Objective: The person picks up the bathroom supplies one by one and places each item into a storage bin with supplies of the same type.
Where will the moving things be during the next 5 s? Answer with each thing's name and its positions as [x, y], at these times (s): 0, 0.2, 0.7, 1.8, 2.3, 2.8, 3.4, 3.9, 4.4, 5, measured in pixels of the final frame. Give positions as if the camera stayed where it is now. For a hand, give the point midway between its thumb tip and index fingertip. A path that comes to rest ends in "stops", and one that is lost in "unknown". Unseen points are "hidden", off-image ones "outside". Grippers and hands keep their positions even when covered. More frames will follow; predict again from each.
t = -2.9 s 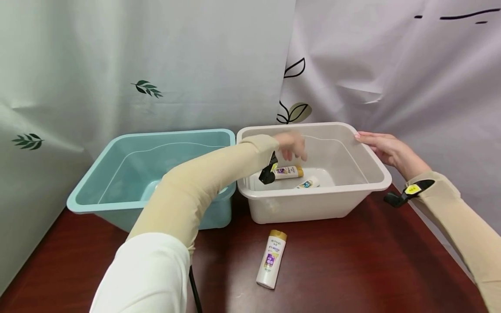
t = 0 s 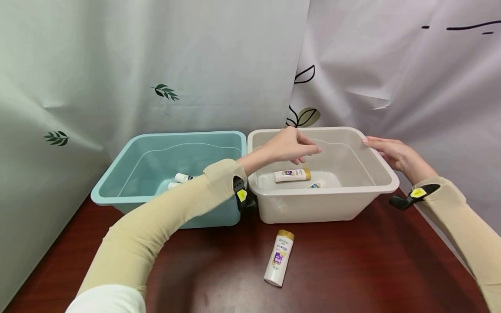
left hand: [318, 150] [317, 152] [318, 152] [310, 162] [306, 168] [305, 182] [301, 199] [298, 210] [296, 220] [289, 229]

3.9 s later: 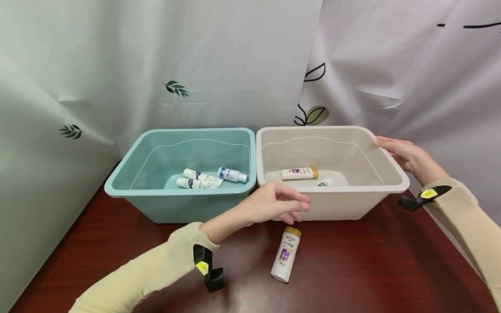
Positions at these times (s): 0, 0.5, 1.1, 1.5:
left hand: [307, 208] [305, 217] [297, 227] [291, 230]

